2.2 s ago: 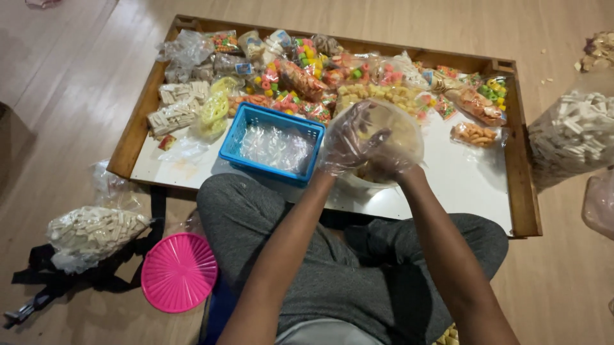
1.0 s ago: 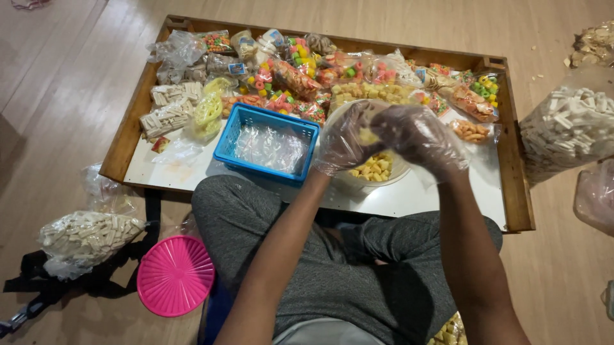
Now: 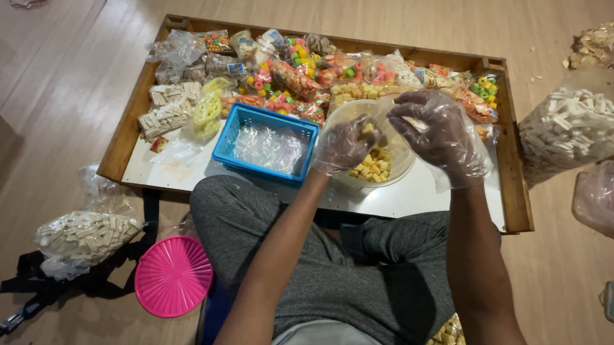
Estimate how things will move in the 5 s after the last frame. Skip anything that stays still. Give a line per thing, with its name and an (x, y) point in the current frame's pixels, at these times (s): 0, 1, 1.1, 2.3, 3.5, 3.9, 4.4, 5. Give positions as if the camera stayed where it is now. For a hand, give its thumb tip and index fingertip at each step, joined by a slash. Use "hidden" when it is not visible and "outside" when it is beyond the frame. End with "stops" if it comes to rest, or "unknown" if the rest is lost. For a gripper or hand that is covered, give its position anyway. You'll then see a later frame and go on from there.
small clear zip bag of yellow snacks: (376, 126) (362, 118) (363, 117) (369, 124) (378, 123) (377, 124) (379, 130) (364, 129)
left hand: (377, 136)/(374, 124) (382, 128)/(364, 94) (378, 127)/(364, 95) (384, 136)/(371, 102) (383, 141)/(373, 139) (389, 141)/(378, 126) (381, 138)/(375, 127) (381, 129)/(374, 101)
right hand: (394, 119)/(396, 120) (383, 114)/(382, 117) (376, 135)/(379, 137) (383, 110)/(389, 101) (393, 124)/(395, 123) (385, 124)/(390, 123) (390, 117)/(391, 112) (375, 121)/(376, 123)

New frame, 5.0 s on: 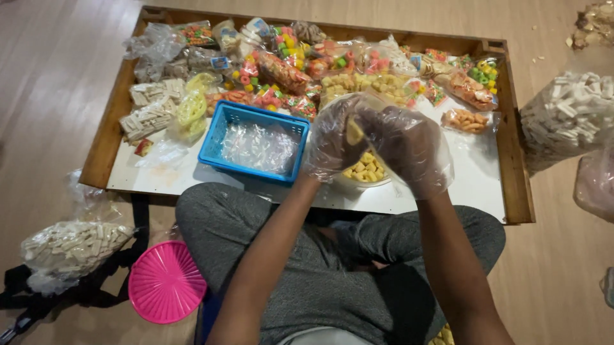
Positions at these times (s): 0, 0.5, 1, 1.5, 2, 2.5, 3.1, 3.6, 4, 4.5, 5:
small clear zip bag of yellow snacks: (356, 129) (350, 93) (355, 112) (358, 115) (367, 118) (363, 120) (372, 114) (365, 114) (365, 121) (350, 111) (360, 105)
left hand: (375, 128)/(366, 98) (368, 102)/(357, 72) (357, 126)/(350, 104) (375, 114)/(361, 98) (376, 127)/(368, 103) (377, 111)/(353, 90) (378, 130)/(366, 111) (379, 134)/(367, 91) (376, 139)/(375, 89) (355, 119)/(352, 98) (363, 111)/(358, 93)
right hand: (368, 121)/(369, 124) (370, 124)/(374, 104) (353, 153)/(356, 149) (365, 138)/(369, 147) (387, 101)/(392, 82) (371, 118)/(372, 111) (397, 102)/(395, 102) (388, 107)/(390, 107) (381, 112)/(384, 106) (361, 132)/(371, 123) (362, 121)/(350, 134)

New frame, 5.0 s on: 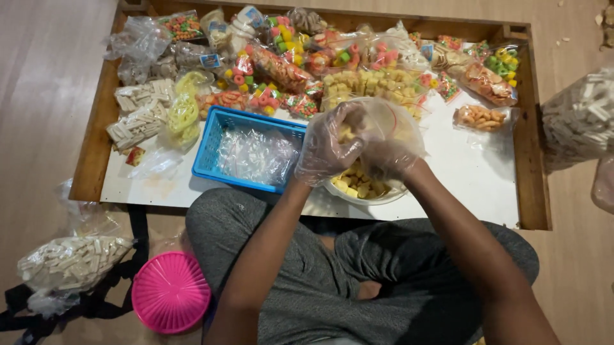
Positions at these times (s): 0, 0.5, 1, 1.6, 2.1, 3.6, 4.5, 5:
small clear zip bag of yellow snacks: (366, 125) (367, 124) (374, 126) (379, 129) (383, 131) (377, 132) (358, 116) (357, 119)
left hand: (370, 132)/(364, 110) (378, 137)/(371, 109) (383, 139)/(372, 114) (390, 149)/(375, 111) (389, 158)/(376, 112) (391, 160)/(374, 90) (373, 122)/(367, 98) (378, 131)/(369, 97)
right hand: (367, 129)/(354, 142) (363, 147)/(359, 135) (415, 115)/(424, 103) (404, 125)/(400, 123) (422, 124)/(415, 129) (402, 127)/(398, 125) (362, 175)/(361, 164) (353, 171)/(357, 166)

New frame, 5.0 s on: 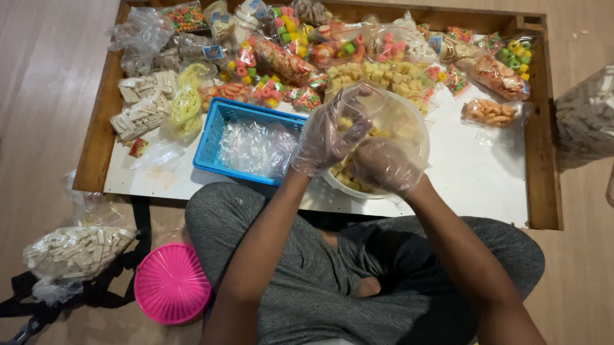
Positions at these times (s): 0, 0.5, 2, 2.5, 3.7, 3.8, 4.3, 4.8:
small clear zip bag of yellow snacks: (360, 112) (360, 113) (383, 123) (373, 123) (361, 112) (361, 113) (366, 118) (366, 129)
left hand: (381, 125)/(373, 90) (374, 125)/(375, 95) (380, 132)/(375, 116) (384, 140)/(380, 99) (372, 122)/(365, 83) (375, 123)/(366, 86) (385, 129)/(375, 95) (369, 148)/(375, 107)
right hand: (356, 167)/(361, 162) (353, 177)/(352, 175) (402, 128)/(404, 121) (399, 126)/(389, 120) (338, 173)/(347, 170) (334, 173)/(342, 169) (389, 135)/(391, 115) (378, 131)/(373, 130)

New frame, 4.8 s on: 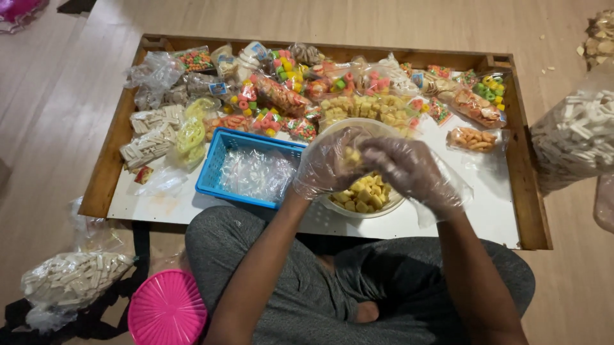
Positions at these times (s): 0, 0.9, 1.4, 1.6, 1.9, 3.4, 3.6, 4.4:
small clear zip bag of yellow snacks: (354, 153) (358, 148) (362, 149) (363, 147) (362, 146) (366, 136) (364, 140) (348, 136)
left hand: (358, 170)/(361, 134) (362, 163)/(365, 125) (363, 161)/(359, 127) (373, 169)/(361, 128) (364, 169)/(357, 131) (363, 151)/(361, 112) (369, 157)/(364, 116) (362, 148)/(350, 115)
right hand: (364, 154)/(360, 153) (371, 153)/(369, 149) (375, 151)/(372, 146) (379, 146)/(375, 142) (377, 146)/(379, 140) (382, 129)/(383, 131) (367, 137)/(369, 142) (390, 131)/(388, 126)

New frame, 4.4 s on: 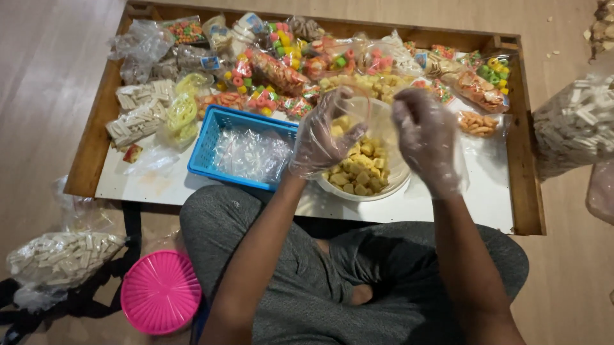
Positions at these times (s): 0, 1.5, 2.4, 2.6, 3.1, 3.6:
small clear zip bag of yellow snacks: (349, 116) (348, 125) (365, 134) (365, 136) (368, 137) (359, 137)
left hand: (363, 129)/(352, 93) (363, 127)/(353, 102) (382, 158)/(367, 110) (382, 166)/(364, 121) (373, 155)/(361, 115) (381, 150)/(371, 105)
right hand: (394, 111)/(391, 106) (370, 151)/(364, 149) (382, 137)/(384, 132) (378, 140)/(379, 133) (385, 131)/(387, 127) (365, 137)/(361, 127)

